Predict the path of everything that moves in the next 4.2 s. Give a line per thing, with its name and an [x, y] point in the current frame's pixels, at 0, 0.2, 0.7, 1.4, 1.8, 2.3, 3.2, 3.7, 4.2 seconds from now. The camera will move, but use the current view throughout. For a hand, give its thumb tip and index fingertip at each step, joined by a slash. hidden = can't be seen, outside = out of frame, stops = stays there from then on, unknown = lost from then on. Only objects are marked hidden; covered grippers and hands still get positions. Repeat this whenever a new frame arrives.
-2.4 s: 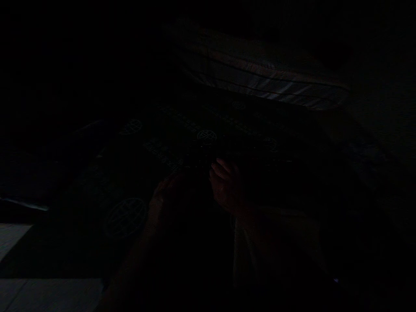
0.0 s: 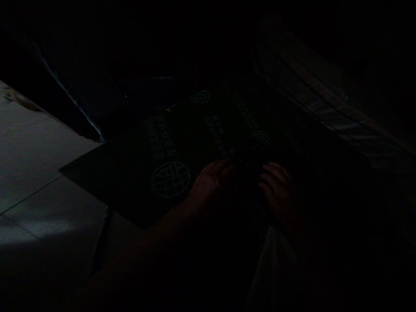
right hand: [261, 182]/[257, 179] [262, 183]/[257, 180] [261, 181]/[254, 181] [260, 181]/[253, 179] [259, 181]/[252, 178] [260, 181]/[252, 180] [261, 186]/[251, 178] [253, 188]/[251, 179] [254, 190]/[252, 181]

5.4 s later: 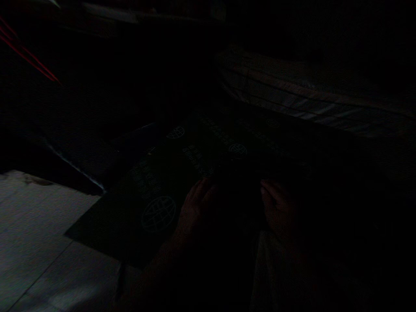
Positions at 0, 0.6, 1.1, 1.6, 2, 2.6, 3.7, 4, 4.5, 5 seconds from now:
black garment: [234, 199] [243, 198] [243, 198] [245, 198] [244, 199] [244, 197] [243, 193] [245, 196] [248, 198] [244, 201]
left hand: [219, 202]/[218, 186] [235, 209]/[235, 189] [232, 215]/[236, 201] [238, 239]/[240, 218] [240, 236]/[242, 215] [240, 228]/[242, 213] [229, 204]/[232, 186] [231, 200]/[233, 181] unknown
right hand: [264, 191]/[258, 185] [273, 187]/[267, 183] [272, 207]/[271, 206] [279, 225]/[272, 218] [277, 223]/[270, 213] [274, 224]/[269, 216] [279, 212]/[272, 206] [274, 214]/[267, 208] [256, 226]/[251, 224] [248, 233]/[244, 227]

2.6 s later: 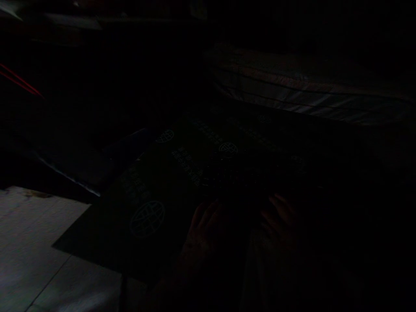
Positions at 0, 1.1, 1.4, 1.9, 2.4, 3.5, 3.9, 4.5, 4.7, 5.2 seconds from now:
black garment: [234, 198] [233, 194] [235, 196] [237, 198] [232, 202] [226, 195] [230, 195] [233, 192] stops
left hand: [229, 229]/[232, 213] [220, 205]/[222, 187] [222, 201]/[223, 182] unknown
right hand: [265, 223]/[261, 214] [269, 210]/[262, 205] [262, 212]/[256, 208] [245, 227]/[241, 224] [237, 234]/[233, 228] [239, 199]/[234, 204] [246, 179]/[240, 181] [248, 151]/[244, 153] [246, 151]/[243, 152] [244, 151]/[242, 152]

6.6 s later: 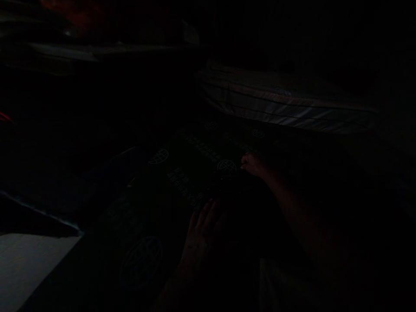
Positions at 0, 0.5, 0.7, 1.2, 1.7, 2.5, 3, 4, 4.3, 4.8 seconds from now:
black garment: [237, 215] [231, 221] [227, 224] [228, 230] [228, 233] [228, 234] [229, 232] [225, 235] stops
left hand: [229, 235]/[228, 211] [225, 235]/[225, 215] [221, 238]/[226, 223] [217, 238]/[226, 226] [220, 240]/[230, 229] [222, 242]/[232, 231] [223, 241]/[230, 229] [197, 220]/[199, 215] [199, 223]/[200, 217] [210, 228]/[210, 215]
right hand: [243, 168]/[242, 167] [238, 213]/[234, 210] [236, 231]/[227, 228] [230, 241]/[223, 242] [232, 247]/[224, 241] [233, 247]/[225, 239] [235, 245]/[228, 240] [247, 234]/[243, 229] [248, 232]/[243, 229] [250, 230]/[245, 226]

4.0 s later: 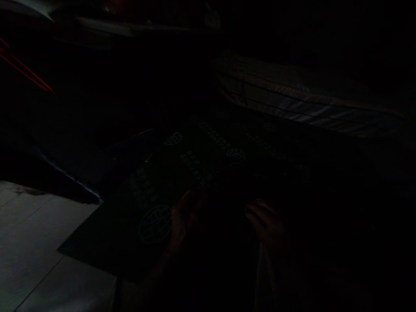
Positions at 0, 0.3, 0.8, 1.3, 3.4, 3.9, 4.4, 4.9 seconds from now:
black garment: [229, 211] [229, 212] [230, 211] [230, 217] [237, 212] stops
left hand: [204, 195]/[206, 192] [206, 197]/[207, 194] [215, 204]/[216, 193] [215, 202]/[214, 190] unknown
right hand: [249, 213]/[245, 209] [250, 212]/[246, 209] [252, 210]/[248, 206] [255, 204]/[251, 200] [251, 198]/[250, 195] [251, 198]/[249, 195] [258, 199]/[254, 196] [259, 201]/[254, 197]

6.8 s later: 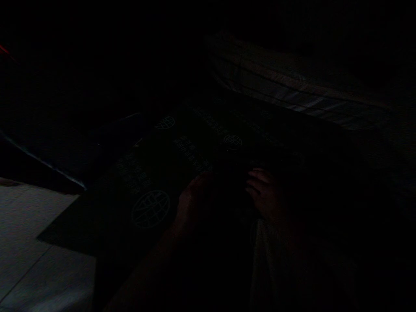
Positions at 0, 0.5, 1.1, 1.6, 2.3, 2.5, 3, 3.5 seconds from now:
right hand: [248, 186]/[243, 186] [248, 186]/[244, 186] [247, 190]/[243, 185] [247, 193]/[244, 186] [247, 193]/[242, 186] [249, 190]/[245, 183] [256, 191]/[248, 186] [255, 194]/[245, 188]

